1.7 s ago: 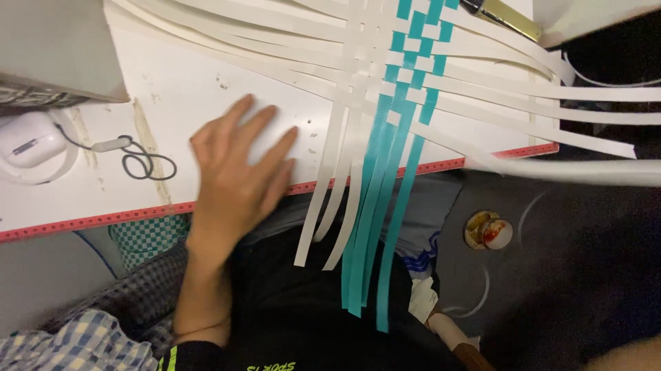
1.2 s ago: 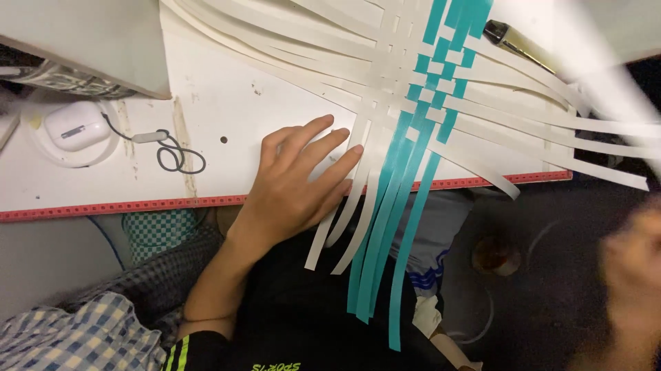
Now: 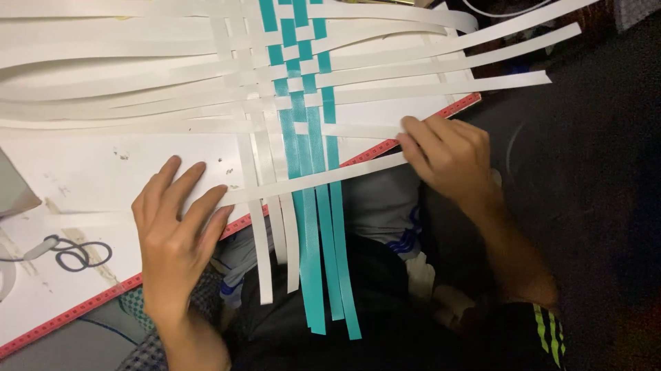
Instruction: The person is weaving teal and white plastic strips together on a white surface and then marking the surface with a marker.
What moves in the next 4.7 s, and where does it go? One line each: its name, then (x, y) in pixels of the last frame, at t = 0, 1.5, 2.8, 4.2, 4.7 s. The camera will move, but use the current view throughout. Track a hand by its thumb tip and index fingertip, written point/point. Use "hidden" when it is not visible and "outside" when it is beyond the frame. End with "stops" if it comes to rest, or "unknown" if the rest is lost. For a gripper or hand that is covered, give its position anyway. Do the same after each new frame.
woven mat of plastic strips: (273, 88) (263, 141) (259, 136) (251, 119) (266, 143)
single white plastic strip: (263, 192) (245, 210) (226, 214) hidden (482, 8)
pair of teal plastic strips: (322, 115) (300, 157) (295, 156) (291, 134) (310, 148)
pair of teal plastic strips: (293, 113) (265, 160) (263, 155) (257, 126) (274, 145)
left hand: (227, 204)/(221, 192) (221, 187)/(204, 154) (138, 116)/(116, 100) (275, 174)/(269, 113) (287, 200)/(285, 142)
right hand: (402, 129)/(407, 129) (313, 216)/(311, 181) (316, 195)/(310, 181) unknown

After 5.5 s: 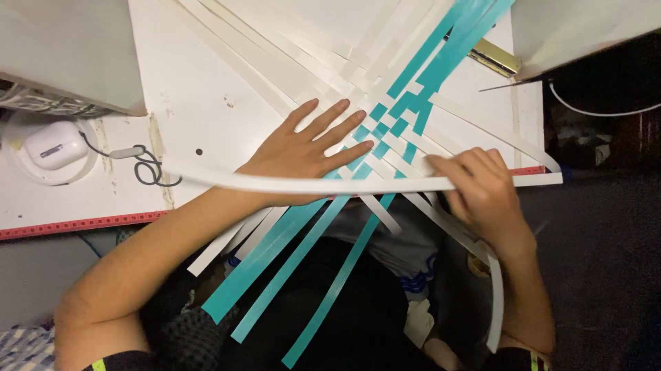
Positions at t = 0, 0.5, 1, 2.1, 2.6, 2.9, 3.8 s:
woven mat of plastic strips: (364, 122) (354, 120) (354, 120) (354, 120) (354, 120) (354, 120) (336, 109)
single white plastic strip: (356, 187) (356, 214) (355, 212) (356, 210) (353, 210) (350, 207) (345, 186)
left hand: (348, 191)/(373, 142) (351, 186)/(374, 141) (352, 185)/(374, 141) (352, 184)/(374, 140) (280, 108)/(292, 98) (275, 154)/(276, 118) (278, 177)/(248, 182)
right hand: (460, 176)/(429, 159) (426, 182)/(397, 160) (420, 183)/(395, 160) (420, 182)/(392, 158) (422, 181)/(392, 159) (414, 178)/(388, 156) (406, 161)/(384, 137)

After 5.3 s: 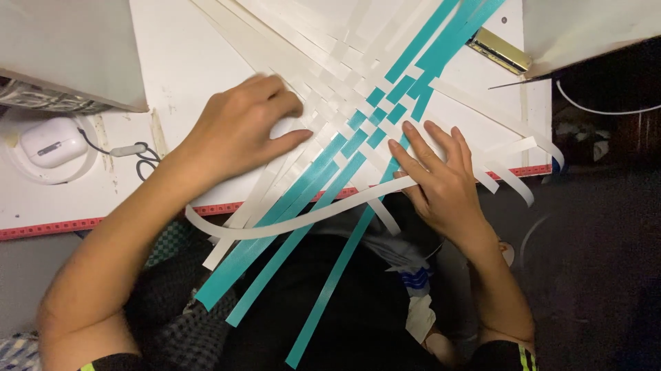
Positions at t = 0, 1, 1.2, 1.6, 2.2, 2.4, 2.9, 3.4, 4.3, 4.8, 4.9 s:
woven mat of plastic strips: (353, 111) (362, 106) (362, 107) (362, 107) (362, 107) (362, 107) (367, 113) (370, 113) (373, 125) stops
single white plastic strip: (356, 200) outside outside outside outside outside outside outside (325, 25) stops
pair of teal plastic strips: (390, 139) (390, 139) (390, 139) (390, 139) (400, 141) (399, 140) (407, 146) (421, 129) (457, 141) hidden hidden
pair of teal plastic strips: (364, 126) (364, 126) (364, 126) (364, 126) (364, 126) (364, 126) (378, 127) (385, 120) (390, 129) stops
left hand: (305, 136)/(297, 115) (343, 133)/(364, 93) (340, 137)/(363, 97) (341, 136)/(361, 101) (339, 134)/(361, 100) (340, 134)/(361, 100) (340, 137)/(363, 108) (341, 140)/(365, 107) (342, 149)/(368, 121) stops
right hand: (394, 174)/(388, 143) (504, 30)/(477, 4) unknown

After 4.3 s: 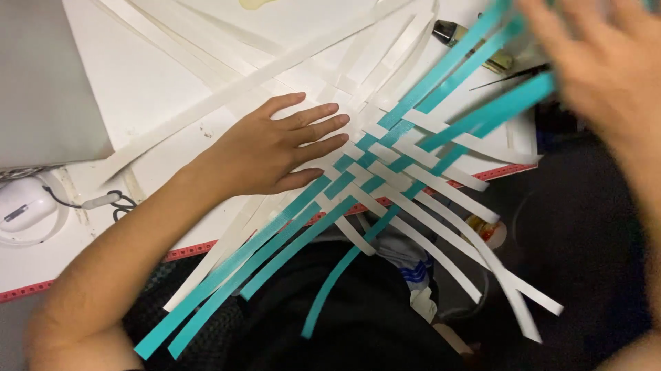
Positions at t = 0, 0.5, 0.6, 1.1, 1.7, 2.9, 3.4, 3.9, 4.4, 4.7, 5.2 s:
woven mat of plastic strips: (351, 144) (356, 143) (356, 143) (350, 145) (350, 145) (346, 160) (348, 155) (348, 155) (348, 155) (348, 146) (344, 143)
single white plastic strip: (284, 64) (284, 64) (284, 64) (284, 64) (284, 64) (284, 64) (282, 127) (548, 187) hidden hidden hidden
left hand: (322, 172)/(346, 142) (325, 168)/(349, 138) (326, 168)/(349, 137) (324, 172)/(348, 140) (319, 176)/(344, 144) (321, 194)/(349, 168) (325, 201)/(353, 177) (325, 199)/(354, 173) (327, 190)/(358, 165) (326, 187)/(354, 163) (323, 184)/(347, 162)

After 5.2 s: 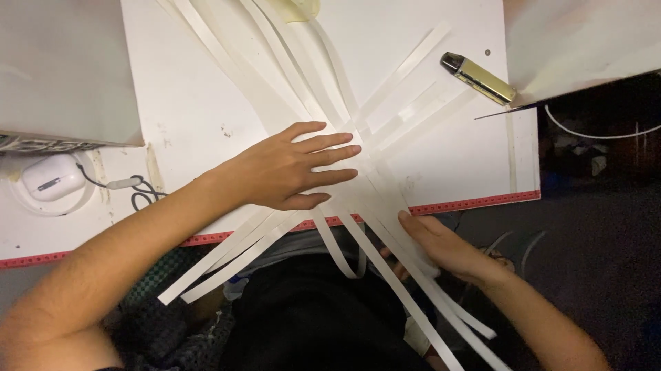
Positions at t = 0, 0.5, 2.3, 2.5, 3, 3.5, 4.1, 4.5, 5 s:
woven mat of plastic strips: (353, 160) (357, 157) (67, 279) (67, 279) (106, 246) (327, 162) (338, 142) (332, 134) (336, 132)
right hand: (398, 211)/(384, 253) (430, 209)/(429, 196) (450, 112)/(457, 106) (432, 124)/(437, 120) (458, 139)/(461, 142) (417, 233)/(416, 191) (370, 176)/(357, 137) (366, 157)/(351, 122) (365, 150)/(349, 117)

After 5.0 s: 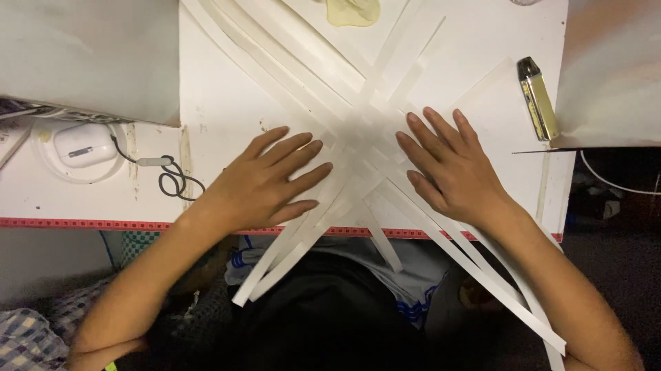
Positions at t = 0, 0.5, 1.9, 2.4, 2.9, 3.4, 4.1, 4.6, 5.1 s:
woven mat of plastic strips: (367, 139) (368, 143) (382, 141) (388, 138) (383, 137) (380, 142) (382, 135) (386, 132) (381, 156)
left hand: (319, 203)/(329, 170) (337, 206)/(344, 169) (385, 219)/(379, 175) (386, 210)/(381, 173) (378, 203)/(373, 168) (348, 211)/(351, 183) (339, 192)/(348, 158) (330, 189)/(347, 156) (302, 194)/(329, 166)
right hand: (409, 171)/(398, 135) (416, 171)/(401, 138) (422, 172)/(401, 145) (403, 210)/(407, 174) (382, 212)/(389, 176) (379, 251)/(383, 218) (311, 236)/(346, 188) (397, 181)/(413, 130) (374, 230)/(394, 180)

